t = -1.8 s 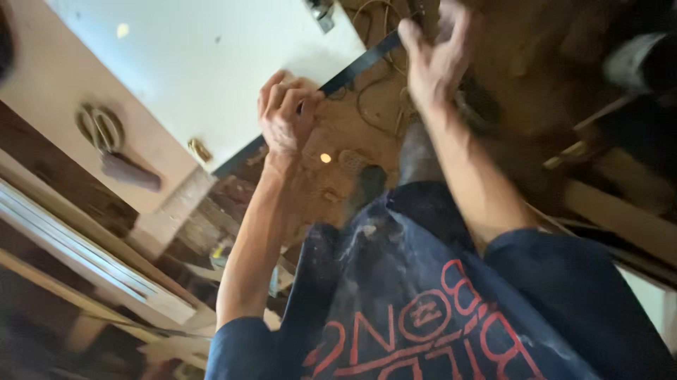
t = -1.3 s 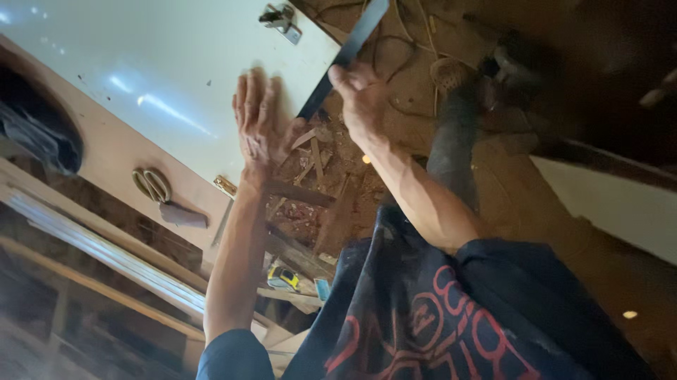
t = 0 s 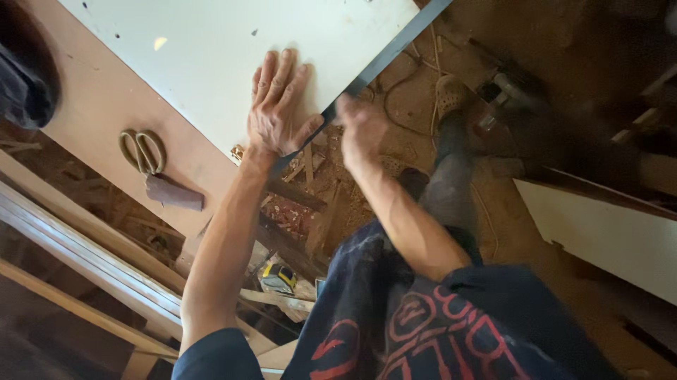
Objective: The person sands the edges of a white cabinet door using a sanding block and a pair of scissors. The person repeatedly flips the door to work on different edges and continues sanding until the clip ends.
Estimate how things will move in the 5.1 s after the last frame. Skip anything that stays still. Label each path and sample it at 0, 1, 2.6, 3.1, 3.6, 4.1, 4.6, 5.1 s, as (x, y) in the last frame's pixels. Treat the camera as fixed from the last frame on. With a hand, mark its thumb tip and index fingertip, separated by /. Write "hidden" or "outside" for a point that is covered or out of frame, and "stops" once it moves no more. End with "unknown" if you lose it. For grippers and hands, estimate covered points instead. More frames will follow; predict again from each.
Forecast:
black edge banding strip: (360, 84) (357, 88) (350, 111) (332, 123) (310, 116) (306, 112) (310, 105) (317, 115)
left hand: (320, 115)/(303, 64) (318, 121)/(301, 68) (280, 129)/(276, 113) (252, 131)/(252, 126) (220, 180)/(203, 179) (214, 180)/(194, 178) (220, 168)/(200, 166) (266, 156)/(256, 153)
right hand: (344, 97)/(345, 119) (408, 33)/(400, 53) (286, 171)/(296, 172) (291, 177)/(304, 174) (259, 155)/(243, 143) (255, 151)/(239, 140) (259, 146)/(243, 133) (259, 152)/(248, 140)

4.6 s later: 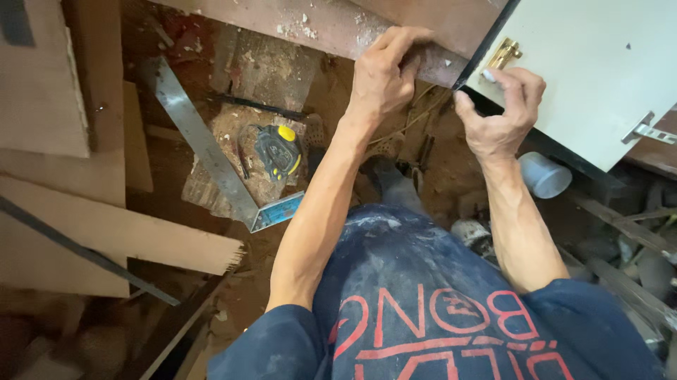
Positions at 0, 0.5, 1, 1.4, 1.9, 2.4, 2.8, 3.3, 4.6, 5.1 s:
black edge banding strip: (542, 141) (520, 145) (524, 144) (540, 135) (573, 138) (485, 104) (445, 97) (427, 94) stops
left hand: (416, 54)/(427, 31) (435, 100)/(433, 85) (438, 93)/(438, 85) (440, 85)/(440, 74) (447, 104)/(476, 89) (476, 105)/(494, 95) (484, 118)/(508, 89) (483, 126)/(516, 90) (480, 136)/(519, 106) (467, 125)/(513, 93)
right hand: (463, 96)/(490, 78) (441, 90)/(461, 76) (450, 91)/(461, 80) (470, 98)/(467, 93) (530, 115)/(537, 119) (537, 110)/(545, 117) (528, 131)/(526, 136) (495, 123)/(485, 113) (502, 130)/(491, 124) (509, 121)/(495, 115)

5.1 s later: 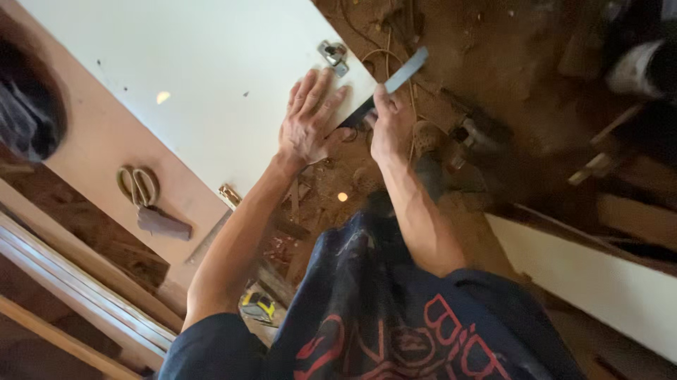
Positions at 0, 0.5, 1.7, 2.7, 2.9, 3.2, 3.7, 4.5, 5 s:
black edge banding strip: (354, 117) (365, 119) (378, 104) (320, 144) (320, 144) (320, 154) (335, 124) (299, 135) (247, 172)
left hand: (352, 132)/(344, 86) (339, 140)/(323, 92) (334, 140)/(315, 90) (355, 79)/(291, 54) (340, 82)/(278, 58) (337, 80)/(279, 53) (348, 76)/(291, 45) (303, 134)/(282, 127) (274, 172)/(271, 173)
right hand: (375, 93)/(374, 94) (386, 90)/(389, 97) (414, 55)/(428, 56) (416, 68)/(415, 72) (420, 67)/(420, 72) (401, 74)/(401, 67) (357, 79)/(364, 80) (368, 141)/(369, 143) (217, 126)/(219, 122)

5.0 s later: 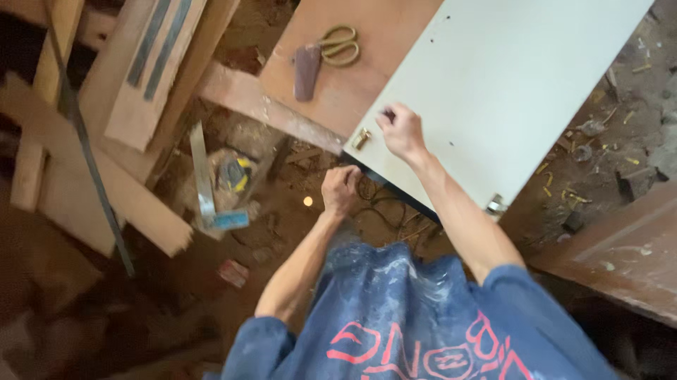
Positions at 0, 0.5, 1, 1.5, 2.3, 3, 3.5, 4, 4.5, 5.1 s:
black edge banding strip: (397, 192) (397, 192) (397, 192) (397, 192) (397, 192) (397, 192) (397, 192) (467, 176) (461, 176) (450, 172)
brass-handled scissors: (333, 46) (352, 45) (353, 74) (396, 190) (426, 231) (428, 244) (406, 233) (421, 192) stops
left hand: (357, 172)/(354, 169) (347, 180)/(342, 176) (357, 188)/(353, 185) (390, 172)/(388, 161) (414, 206)/(404, 206) (369, 177)/(368, 185) (396, 171)/(398, 151) (431, 171)/(434, 125) stops
right hand: (379, 115)/(381, 113) (369, 59)/(368, 44) (355, 93)/(368, 94) (388, 201)/(400, 201) (401, 243)/(433, 232) (402, 263)/(437, 249) (387, 235)/(408, 231) (401, 188)/(425, 184) (405, 181)/(433, 175) (402, 181)/(423, 176)

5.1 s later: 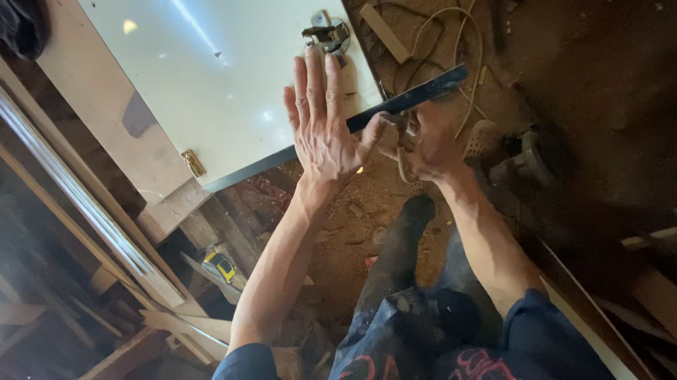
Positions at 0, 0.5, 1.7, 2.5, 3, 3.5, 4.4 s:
black edge banding strip: (351, 123) (350, 123) (349, 121) (347, 120) (344, 122) (269, 154) (269, 154)
right hand: (374, 146)/(395, 113) (379, 149)/(394, 113) (375, 138)/(400, 126) (382, 135)/(404, 125) (382, 140)/(400, 126) (388, 139)/(417, 137) (392, 135)/(418, 136)

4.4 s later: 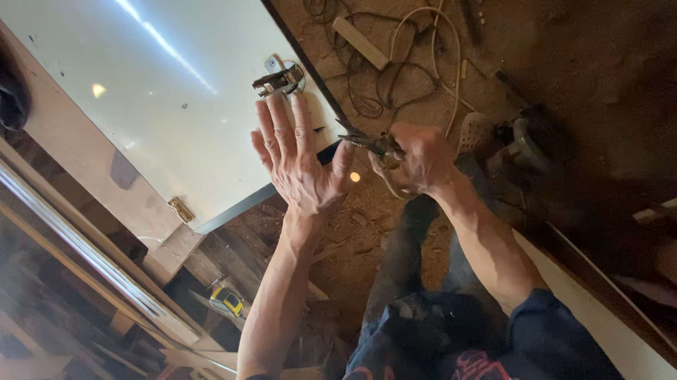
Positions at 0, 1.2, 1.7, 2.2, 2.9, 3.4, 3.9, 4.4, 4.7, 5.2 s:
brass-handled scissors: (381, 151) (419, 112) (412, 124) (404, 122) (264, 260) (183, 219) (153, 236) (164, 221) stops
maroon sanding block: (124, 170) (124, 170) (124, 170) (124, 170) (124, 170) (175, 184) (224, 203) (385, 170) (367, 168) (355, 153)
left hand: (349, 139)/(294, 95) (353, 127)/(293, 84) (343, 112)/(291, 74) (359, 132)/(303, 91) (297, 237)/(307, 217) (189, 196)/(202, 195) (204, 200)/(188, 202) (365, 157)/(307, 123) (363, 154)/(303, 116) (364, 150)/(310, 113)
right hand: (371, 160)/(399, 155) (386, 142)/(405, 133) (386, 150)/(406, 139) (385, 147)/(411, 133) (317, 261)/(303, 232) (208, 177)/(184, 156) (253, 174)/(252, 165) (406, 140)/(397, 152) (377, 138)/(364, 133) (376, 131)/(364, 143)

